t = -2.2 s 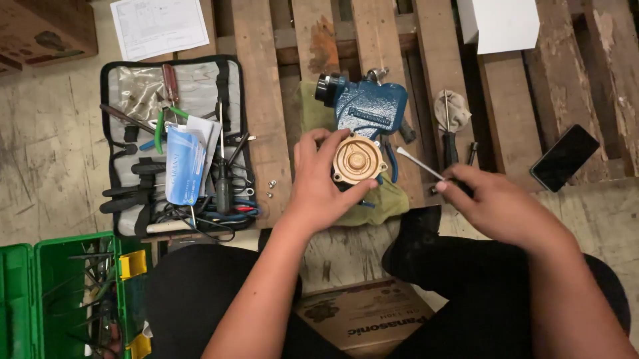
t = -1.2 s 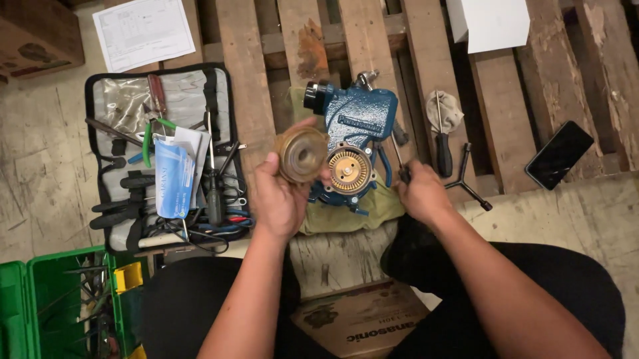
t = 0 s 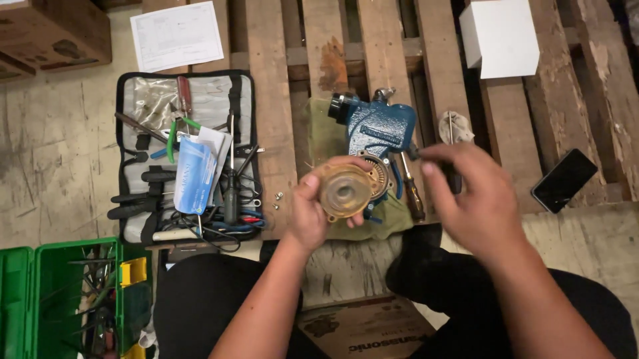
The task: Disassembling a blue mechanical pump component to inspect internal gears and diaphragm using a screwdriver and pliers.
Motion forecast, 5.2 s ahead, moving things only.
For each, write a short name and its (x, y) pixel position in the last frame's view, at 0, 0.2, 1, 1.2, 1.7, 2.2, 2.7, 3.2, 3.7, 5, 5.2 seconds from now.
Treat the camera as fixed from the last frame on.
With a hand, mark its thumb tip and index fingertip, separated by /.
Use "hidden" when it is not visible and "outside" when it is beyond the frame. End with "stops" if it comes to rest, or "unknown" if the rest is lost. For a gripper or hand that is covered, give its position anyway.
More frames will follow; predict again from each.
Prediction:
round brass pump cover: (345, 191) (351, 196) (286, 166) (293, 168) (293, 167) (294, 166) (298, 163) (300, 164) (335, 189) (343, 179) (346, 172)
thin black rubber O-ring: hidden hidden (362, 183) (362, 183) (364, 186) (364, 182) (362, 179) (373, 190) (360, 190) (345, 180) (348, 173)
left hand: (309, 177)/(367, 164) (317, 185)/(370, 171) (256, 162)/(284, 131) (264, 163)/(292, 132) (266, 162)/(294, 133) (268, 158)/(296, 132) (270, 155)/(296, 128) (274, 153)/(300, 129) (289, 166)/(343, 157) (313, 165)/(345, 140) (314, 162)/(345, 142)
right hand: (432, 167)/(421, 152) (393, 195)/(382, 173) (403, 182)/(399, 172) (380, 178)/(385, 169) (379, 173)/(390, 177) (384, 170)/(391, 171) (391, 183)/(397, 181) (392, 190)/(394, 194) (383, 191)/(386, 191) (371, 184)/(375, 165) (377, 180)/(376, 159)

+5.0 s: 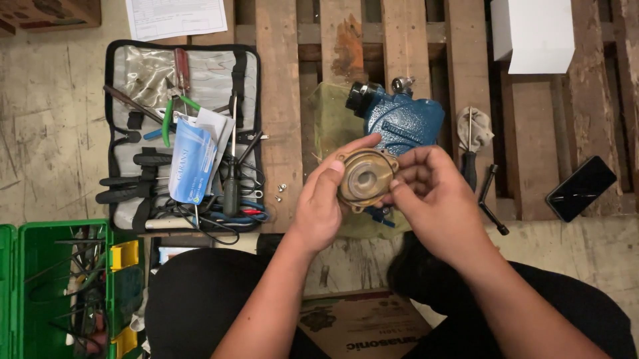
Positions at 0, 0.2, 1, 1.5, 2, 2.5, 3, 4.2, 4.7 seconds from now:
round brass pump cover: (366, 178) (370, 172) (363, 163) (353, 163) (360, 173) (360, 179) (362, 178) (415, 191) (410, 205)
thin black rubber O-ring: (367, 179) (371, 172) (366, 162) (358, 161) (363, 171) (369, 175) (369, 172) (384, 189) (401, 199)
left hand: (338, 161)/(374, 138) (341, 159)/(373, 139) (344, 170)/(356, 128) (334, 169)/(346, 132) (335, 169)/(351, 140) (346, 174)/(357, 139) (342, 175)/(355, 129) (356, 191)/(383, 147) (371, 201)/(393, 161)
right hand: (395, 186)/(401, 166) (401, 182)/(402, 159) (386, 181)/(402, 164) (376, 184)/(366, 173) (374, 195)/(377, 192) (373, 204)/(374, 196) (395, 192)/(394, 188) (417, 175)/(410, 172) (427, 174)/(417, 180)

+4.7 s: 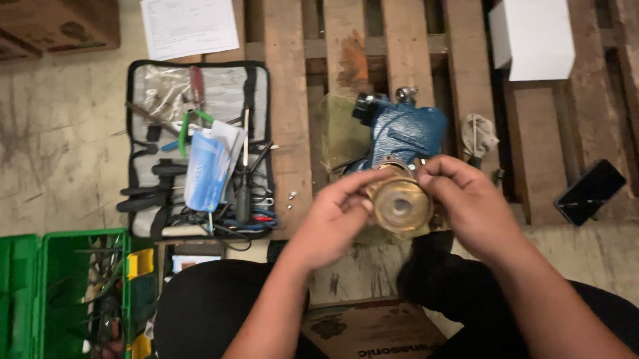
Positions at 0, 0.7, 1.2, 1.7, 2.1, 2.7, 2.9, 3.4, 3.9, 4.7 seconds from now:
round brass pump cover: (401, 204) (273, 157) (274, 137) (277, 144) stops
thin black rubber O-ring: (401, 204) (280, 155) (273, 141) (278, 141) hidden hidden hidden hidden hidden hidden
long dark-handled screwdriver: (245, 171) (245, 171) (245, 171) (245, 171) (245, 171) (245, 171) (245, 171) (245, 171) (223, 176) (421, 252)
blue pump body: (402, 145) (402, 145) (402, 145) (402, 145) (402, 145) (402, 145) (402, 145) (402, 145) (402, 145) (381, 147)
left hand: (372, 206)/(391, 167) (266, 163)/(264, 143) (271, 144)/(258, 129) (278, 154)/(261, 132) (363, 175)/(351, 139) (371, 208)/(328, 147) (335, 222)/(292, 185) (247, 195)/(233, 183) (240, 190)/(222, 195) (372, 212)/(370, 127)
right hand: (426, 179)/(416, 186) (462, 155)/(460, 150) (487, 169)/(480, 167) (485, 165)/(478, 162) (434, 207)/(438, 198) (449, 184)/(463, 189) (442, 172)/(451, 175) (447, 176)/(454, 172) (466, 182)/(470, 173) (422, 269)/(410, 229)

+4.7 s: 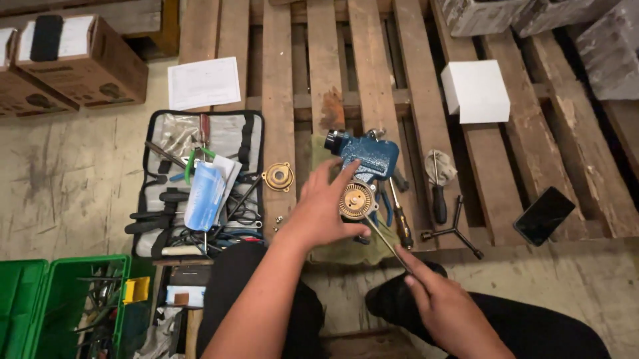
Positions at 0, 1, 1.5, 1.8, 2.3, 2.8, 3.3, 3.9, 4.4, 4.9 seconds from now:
long dark-handled screwdriver: (400, 259) (388, 252) (383, 257) (391, 256) (391, 245) (396, 249) (398, 244) (418, 247) (438, 251) (382, 198)
blue pump body: (363, 174) (371, 176) (373, 174) (366, 171) (368, 173) (369, 173) (364, 175) (374, 188) (377, 188) (366, 184)
toothed brass impeller: (356, 199) (356, 199) (356, 199) (356, 199) (356, 199) (356, 199) (356, 199) (356, 199) (356, 199) (370, 224)
left hand: (364, 234)/(357, 161) (369, 241)/(338, 169) (368, 235)/(344, 182) (368, 230)/(338, 183) (370, 230)/(342, 183) (366, 235)/(345, 188) (311, 206)/(313, 204) (375, 140)/(357, 156) (366, 145)/(348, 159) (351, 146)/(340, 161)
right hand: (411, 285)/(399, 249) (399, 287)/(391, 249) (386, 296)/(386, 255) (393, 296)/(392, 255) (404, 287)/(394, 246) (406, 285)/(399, 248) (411, 275)/(398, 242) (420, 299)/(415, 259) (431, 275)/(437, 258) (360, 249)/(386, 202)

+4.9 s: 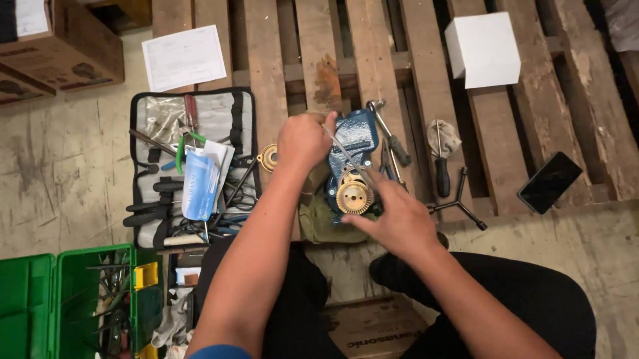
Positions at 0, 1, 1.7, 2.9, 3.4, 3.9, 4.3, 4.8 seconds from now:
long dark-handled screwdriver: (361, 173) (473, 156) (415, 222) (390, 176) (389, 179) (391, 178) (380, 179) (380, 179)
toothed brass impeller: (354, 197) (451, 162) (388, 194) (314, 142) (325, 150) (320, 163) (308, 179) (318, 188)
left hand: (333, 118)/(324, 133) (325, 104)/(322, 115) (382, 196)/(380, 182) (302, 140)/(301, 137) (315, 148)/(312, 140) (310, 160)/(319, 137) (286, 147)/(332, 139) (288, 151)/(347, 145)
right hand: (347, 222)/(371, 173) (456, 162)/(450, 163) (415, 187)/(402, 204) (384, 197)/(396, 180) (382, 199)/(396, 182) (394, 194)/(407, 180) (421, 189)/(424, 167) (326, 212)/(321, 177)

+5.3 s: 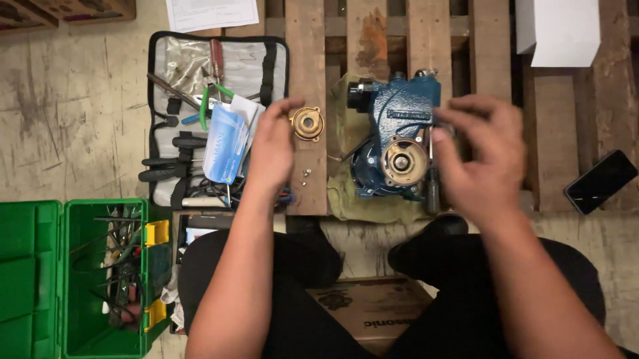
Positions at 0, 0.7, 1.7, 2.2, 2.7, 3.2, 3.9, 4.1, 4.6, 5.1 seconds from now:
toothed brass impeller: (324, 157) (293, 145) (290, 145) stops
green-handled pliers: (211, 92) (211, 92) (211, 92) (211, 92) (191, 97) (183, 93) (359, 64) (442, 155) (447, 242) (441, 147)
left hand: (282, 122)/(300, 105) (289, 147)/(290, 131) (298, 105)/(307, 97) (53, 131)/(81, 108) (189, 119)/(177, 119) (168, 112)/(178, 116) (315, 136)/(333, 146) (428, 210)/(421, 170) (433, 230)/(451, 217) (415, 170)/(424, 150)
right hand: (439, 133)/(439, 115) (483, 126)/(480, 115) (500, 164)/(508, 177) (497, 170)/(503, 171) (486, 169)/(497, 165) (490, 163)/(496, 160) (462, 163)/(441, 125) (422, 188)/(432, 128) (454, 275)/(440, 225) (433, 182)/(503, 78)

